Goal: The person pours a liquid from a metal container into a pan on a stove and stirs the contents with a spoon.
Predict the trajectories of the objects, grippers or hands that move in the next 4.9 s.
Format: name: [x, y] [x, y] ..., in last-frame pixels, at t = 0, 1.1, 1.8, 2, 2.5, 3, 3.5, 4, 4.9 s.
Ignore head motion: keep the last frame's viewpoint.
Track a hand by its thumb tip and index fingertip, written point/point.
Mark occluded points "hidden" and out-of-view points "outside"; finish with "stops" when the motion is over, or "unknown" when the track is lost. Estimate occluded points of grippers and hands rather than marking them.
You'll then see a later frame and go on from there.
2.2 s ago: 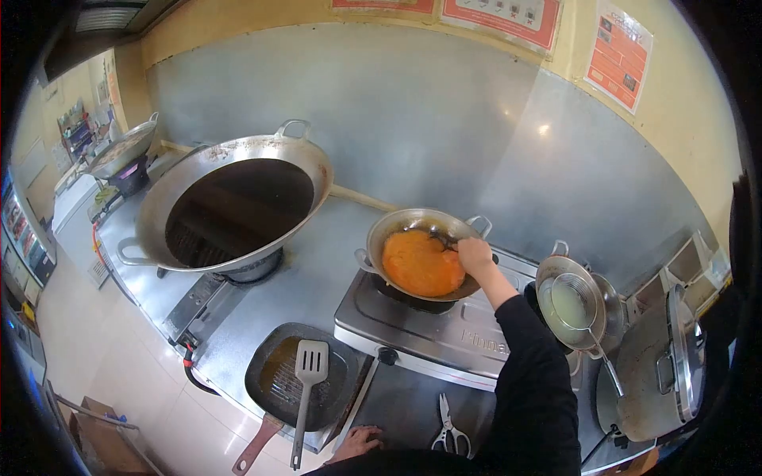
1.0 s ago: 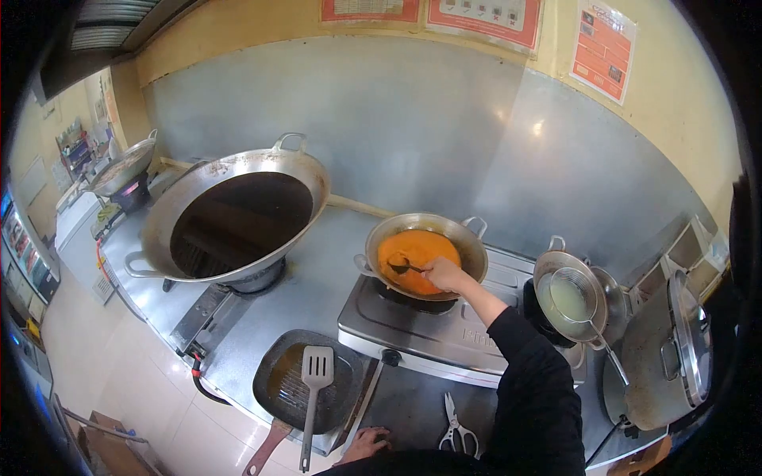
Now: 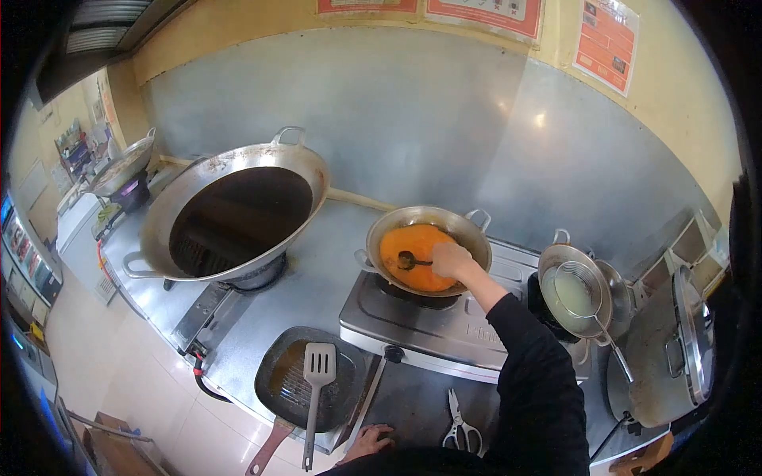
black spoon: [417, 262] [416, 257] [415, 253] [411, 255] [422, 253] [422, 248] [402, 256] [408, 255] [402, 258]
right hand: [437, 264]/[439, 262] [429, 262]/[433, 261] [429, 258]/[428, 256] [427, 259]/[426, 256] [436, 254]/[437, 254] [433, 254]/[434, 254] [415, 263]/[419, 269] [420, 261]/[418, 258] [416, 265]/[418, 268]

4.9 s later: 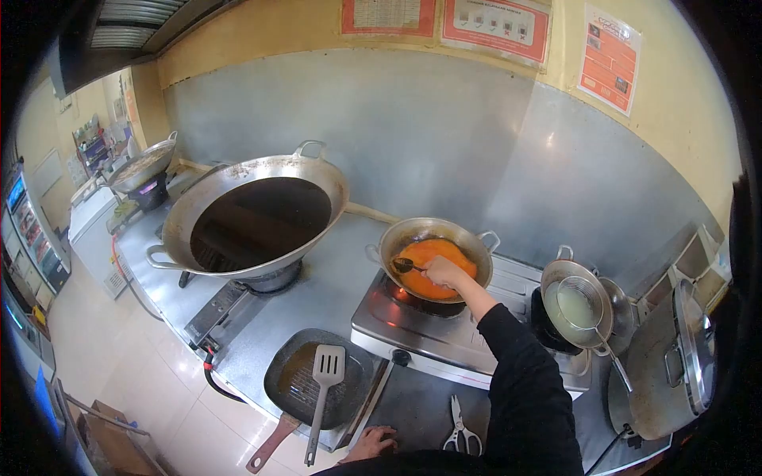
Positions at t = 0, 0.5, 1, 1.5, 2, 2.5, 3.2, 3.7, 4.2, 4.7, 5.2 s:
black spoon: [413, 267] [419, 264] [433, 270] [419, 268] [428, 264] [423, 279] [421, 263] [413, 261] [424, 277] [409, 260] [440, 283]
right hand: [426, 273]/[427, 277] [429, 271]/[430, 276] [444, 275]/[446, 275] [429, 276]/[431, 275] [436, 271]/[437, 271] [441, 281]/[441, 281] [428, 269]/[430, 275] [419, 269]/[420, 273] [440, 283]/[437, 282] [417, 270]/[418, 269] [459, 284]/[461, 283]

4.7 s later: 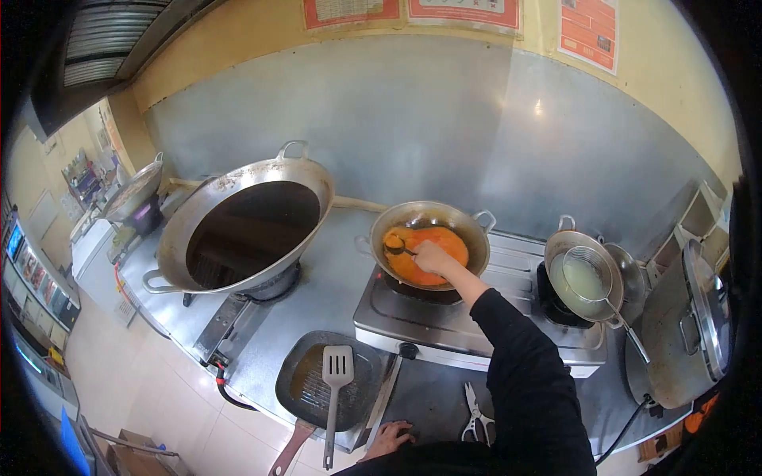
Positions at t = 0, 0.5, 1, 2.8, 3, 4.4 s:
black spoon: [404, 250] [438, 270] [439, 233] hidden hidden [431, 260]
right hand: [413, 259]/[414, 258] [458, 269]/[460, 268] [454, 237]/[456, 238] unknown

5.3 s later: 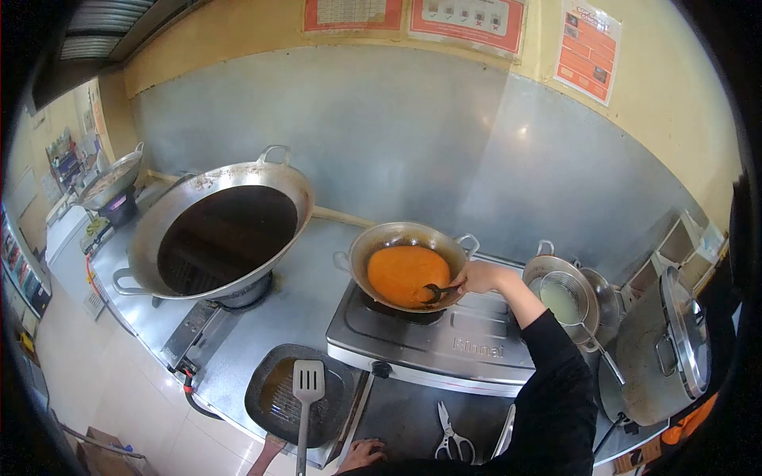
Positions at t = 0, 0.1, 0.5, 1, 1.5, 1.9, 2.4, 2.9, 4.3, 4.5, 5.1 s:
black spoon: [443, 292] [445, 292] [435, 283] [442, 287] [414, 256] [414, 279] [434, 294] [405, 263] [394, 252] stops
right hand: [461, 292]/[453, 286] [463, 293]/[454, 287] [459, 283]/[452, 277] [465, 284]/[455, 283] [426, 261]/[426, 262] [427, 285]/[427, 282] [456, 296]/[445, 291] [419, 269]/[414, 264] [406, 258]/[407, 261] [409, 262]/[410, 263] [401, 260]/[403, 258]

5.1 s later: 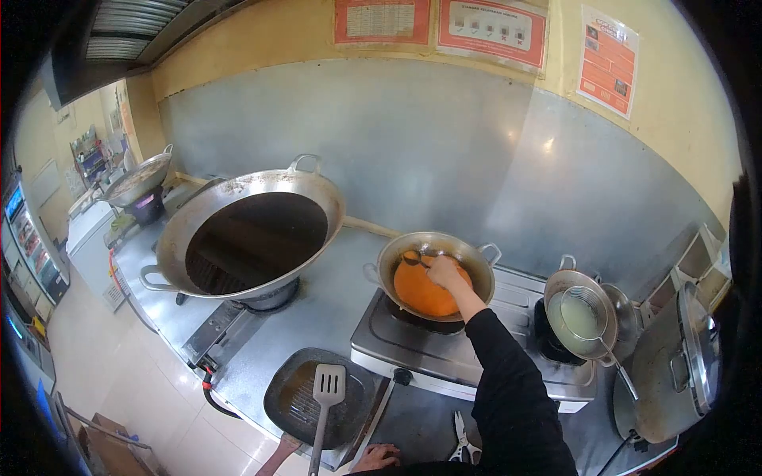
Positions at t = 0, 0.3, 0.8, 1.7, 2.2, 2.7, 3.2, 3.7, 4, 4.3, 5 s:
black spoon: [420, 262] [426, 277] [443, 259] [442, 305] [441, 273] [443, 261] [439, 251] [435, 267] [422, 272] [412, 266] [440, 272]
right hand: [428, 270]/[430, 269] [441, 280]/[444, 279] [457, 264]/[459, 267] [465, 308]/[459, 304] [453, 277]/[454, 278] [452, 264]/[454, 266] [450, 258]/[453, 259] [445, 276]/[443, 272] [432, 281]/[430, 275] [424, 275]/[422, 272] [453, 277]/[453, 276]

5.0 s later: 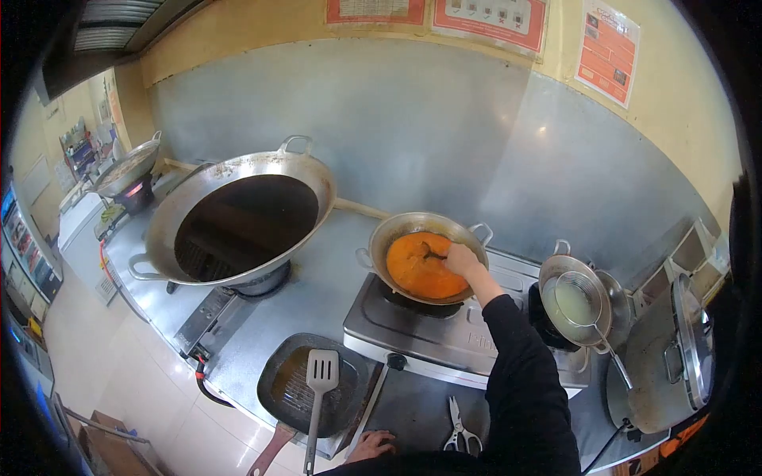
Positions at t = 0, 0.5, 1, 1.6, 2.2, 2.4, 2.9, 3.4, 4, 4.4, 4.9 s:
black spoon: [433, 255] [447, 259] [451, 286] [435, 248] [447, 284] [451, 286] [459, 281] [445, 278] [451, 281] [453, 285] [445, 285]
right hand: [447, 259]/[447, 259] [462, 263]/[464, 265] [470, 289]/[464, 284] [448, 256]/[450, 255] [461, 289]/[461, 285] [469, 293]/[464, 285] [481, 287]/[474, 279] [465, 282]/[460, 278] [473, 283]/[469, 280] [475, 286]/[469, 281] [465, 289]/[459, 285]

